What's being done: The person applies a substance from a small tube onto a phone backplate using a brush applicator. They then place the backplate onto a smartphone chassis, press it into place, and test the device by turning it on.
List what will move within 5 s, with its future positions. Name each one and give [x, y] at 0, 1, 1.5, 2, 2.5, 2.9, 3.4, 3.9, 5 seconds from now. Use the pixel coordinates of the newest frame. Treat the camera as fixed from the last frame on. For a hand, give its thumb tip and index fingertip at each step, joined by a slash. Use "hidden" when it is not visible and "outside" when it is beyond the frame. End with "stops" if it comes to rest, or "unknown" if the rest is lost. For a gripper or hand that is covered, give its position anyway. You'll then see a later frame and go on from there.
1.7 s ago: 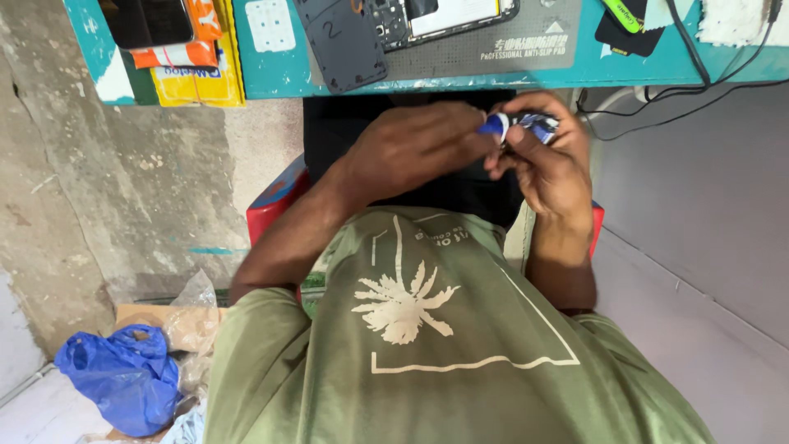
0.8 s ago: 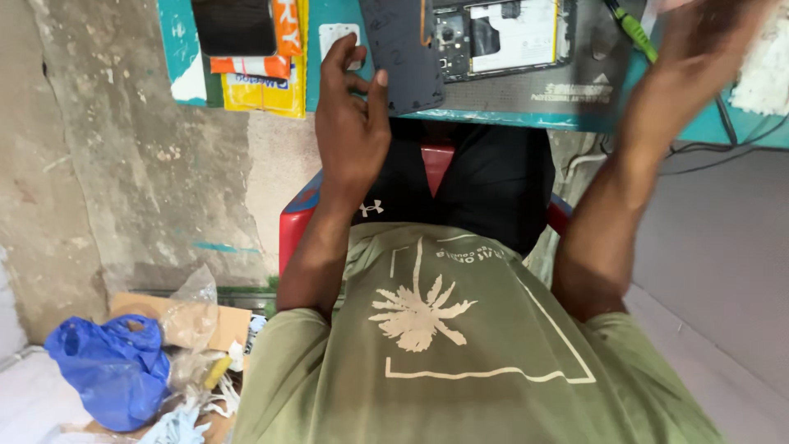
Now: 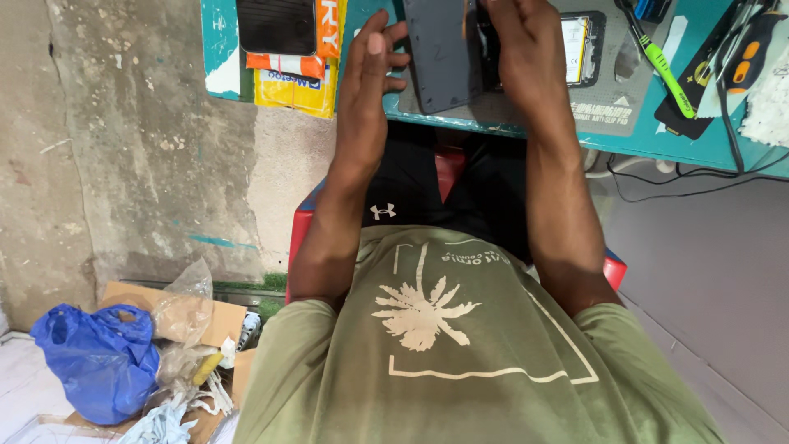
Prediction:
blue-grey phone backplate: [444, 49] [590, 93] [548, 34] [510, 49] [505, 46] [503, 46] [496, 47] stops
black-screen smartphone: [574, 49] [574, 49] [574, 49] [503, 56] [501, 50] [499, 47] stops
left hand: [372, 49]/[382, 15] [383, 65]/[423, 27] [402, 32]/[403, 11] [455, 90]/[424, 4] [456, 94]/[441, 7] [455, 85]/[448, 15] [452, 83]/[442, 19] [451, 85]/[441, 18] [452, 88]/[432, 17]
right hand: outside/[477, 8] [638, 108]/[585, 70] [557, 62]/[584, 2] [517, 96]/[528, 34] [519, 94]/[521, 33] [512, 92]/[518, 51] stops

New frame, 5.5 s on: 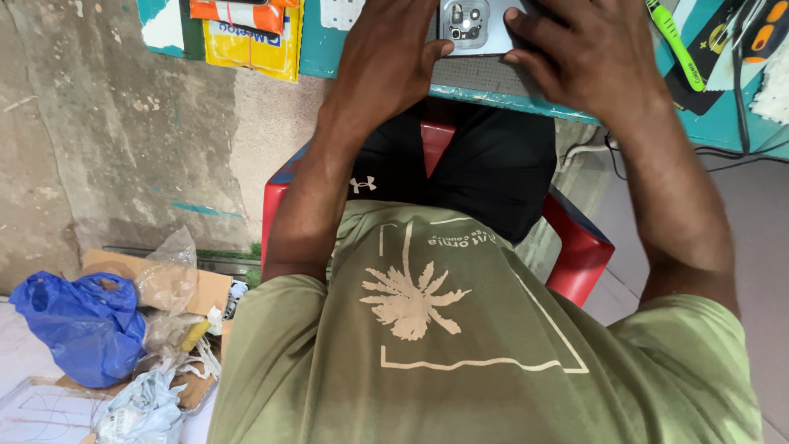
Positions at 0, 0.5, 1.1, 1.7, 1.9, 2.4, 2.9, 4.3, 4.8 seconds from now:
blue-grey phone backplate: [498, 21] [491, 30] [523, 33] [514, 34] [518, 34] [516, 31] [517, 33] [517, 31] [525, 23]
black-screen smartphone: [498, 25] [492, 34] [524, 36] [515, 37] [519, 37] [516, 35] [517, 36] [519, 34] [526, 26]
left hand: [450, 46]/outside [429, 37]/[452, 2] [431, 34]/[441, 14] [435, 30]/[449, 12] [437, 31]/[448, 14] [440, 28]/[449, 11] [438, 32]/outside [445, 29]/outside [461, 67]/outside
right hand: [521, 65]/[526, 24] [469, 90]/[519, 26] unknown

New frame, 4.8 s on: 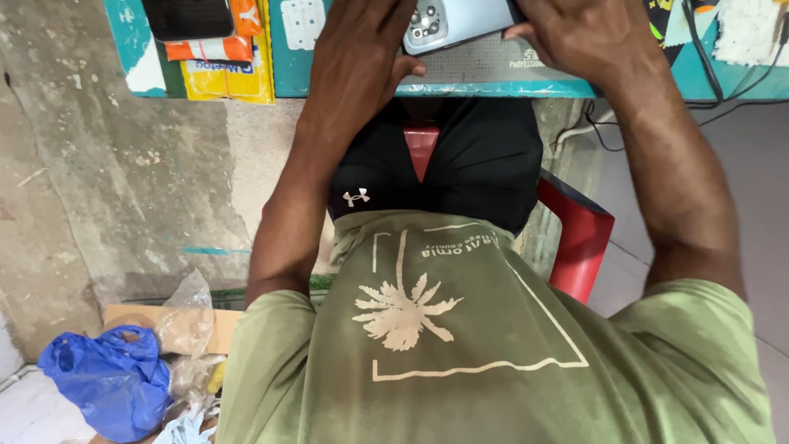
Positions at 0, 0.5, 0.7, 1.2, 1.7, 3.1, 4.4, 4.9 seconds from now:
black-screen smartphone: [471, 20] outside outside [458, 78] [445, 97] [523, 119] [569, 75] [554, 47]
left hand: [419, 69]/outside [411, 2]/outside [420, 10]/outside [445, 89]/[436, 63] [430, 95]/[442, 79] [468, 153]/[474, 117] [467, 156]/[470, 124] [465, 132]/[477, 119]
right hand: [519, 36]/outside outside outside [478, 92]/[496, 67] [456, 99]/[472, 84] [567, 137]/[541, 133] [627, 78]/[611, 49] [621, 57]/[602, 23]

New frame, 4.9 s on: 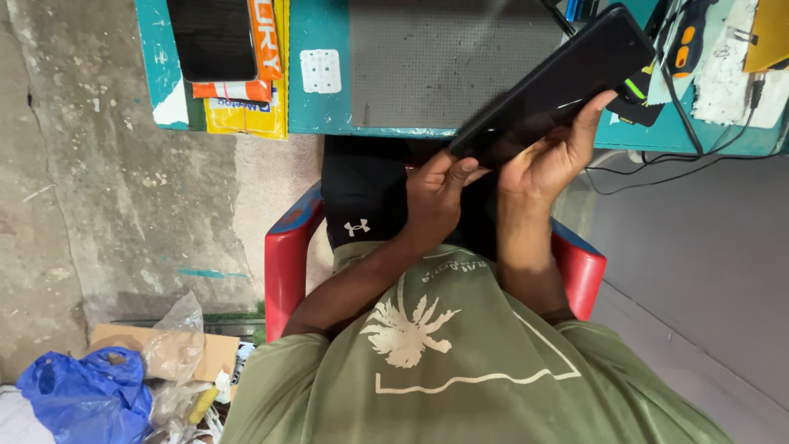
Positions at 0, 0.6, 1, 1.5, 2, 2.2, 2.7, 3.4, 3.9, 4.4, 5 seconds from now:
black-screen smartphone: [551, 91] [445, 162] [431, 169] [429, 160] [430, 158] [436, 162] [442, 168] [444, 194] [438, 207] [437, 209] [442, 216]
left hand: [469, 161]/[480, 150] [387, 153]/[457, 153] [375, 141]/[445, 138] [362, 125]/[475, 134] [366, 120]/[473, 131] [375, 124]/[476, 134] [389, 133]/[470, 147] [411, 162]/[472, 184] [409, 169]/[469, 195] [401, 169]/[471, 198] [421, 184]/[471, 215]
right hand: [610, 104]/[593, 74] [485, 143]/[477, 132] [462, 155]/[466, 138] [524, 131]/[475, 108] [528, 135]/[477, 116] [522, 131]/[475, 122] [497, 117]/[467, 130] [487, 145]/[486, 143] [465, 160]/[463, 154] [458, 163]/[450, 154] [443, 177]/[440, 171]

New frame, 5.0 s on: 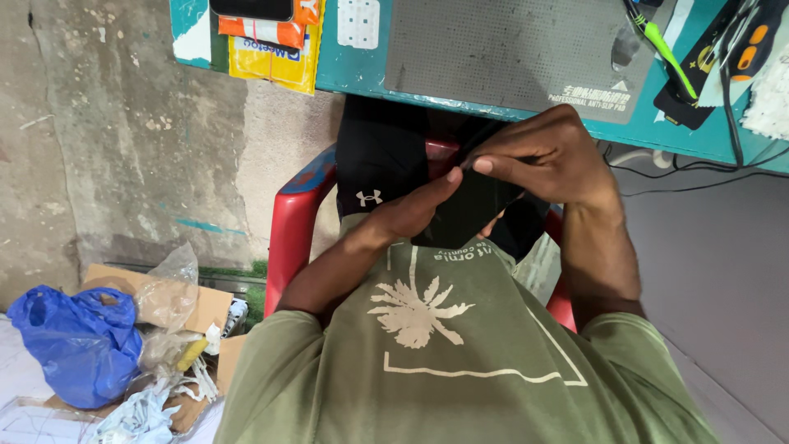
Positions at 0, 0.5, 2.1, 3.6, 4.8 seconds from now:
black-screen smartphone: [472, 203] [453, 199] [448, 193] [474, 177] [458, 231]
left hand: [455, 167]/[499, 206] [421, 157]/[494, 178] [399, 156]/[486, 165] [467, 163]/[488, 181] [477, 255]/[446, 252]
right hand: [481, 163]/[479, 155] [623, 188]/[597, 183] [592, 309]/[675, 314] outside [505, 205]/[471, 195]

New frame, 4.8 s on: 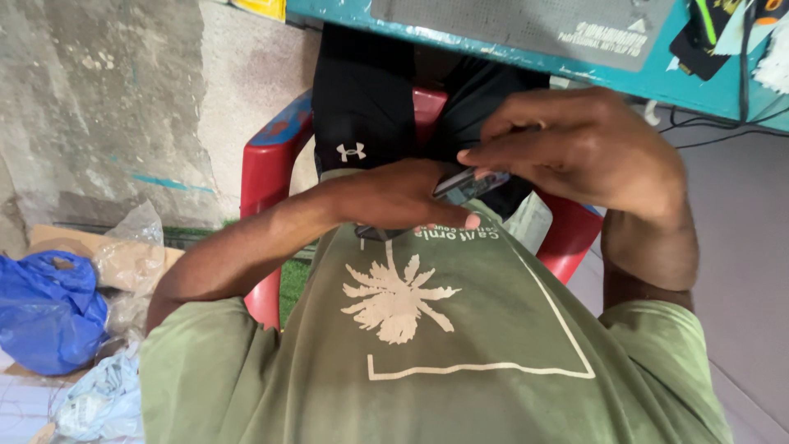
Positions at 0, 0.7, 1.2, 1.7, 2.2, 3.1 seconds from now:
black-screen smartphone: [454, 197] [452, 213] [448, 211] [449, 184] [471, 186] [482, 238]
left hand: [475, 224]/[439, 218] [468, 238]/[438, 238] [471, 240]/[449, 235] [465, 220]/[466, 210] [471, 238]/[512, 184] [496, 287]/[520, 191]
right hand: [510, 168]/[473, 156] [489, 182]/[470, 174] [496, 210]/[474, 184] [525, 157]/[510, 116] [547, 159]/[540, 127] [523, 266]/[543, 224]

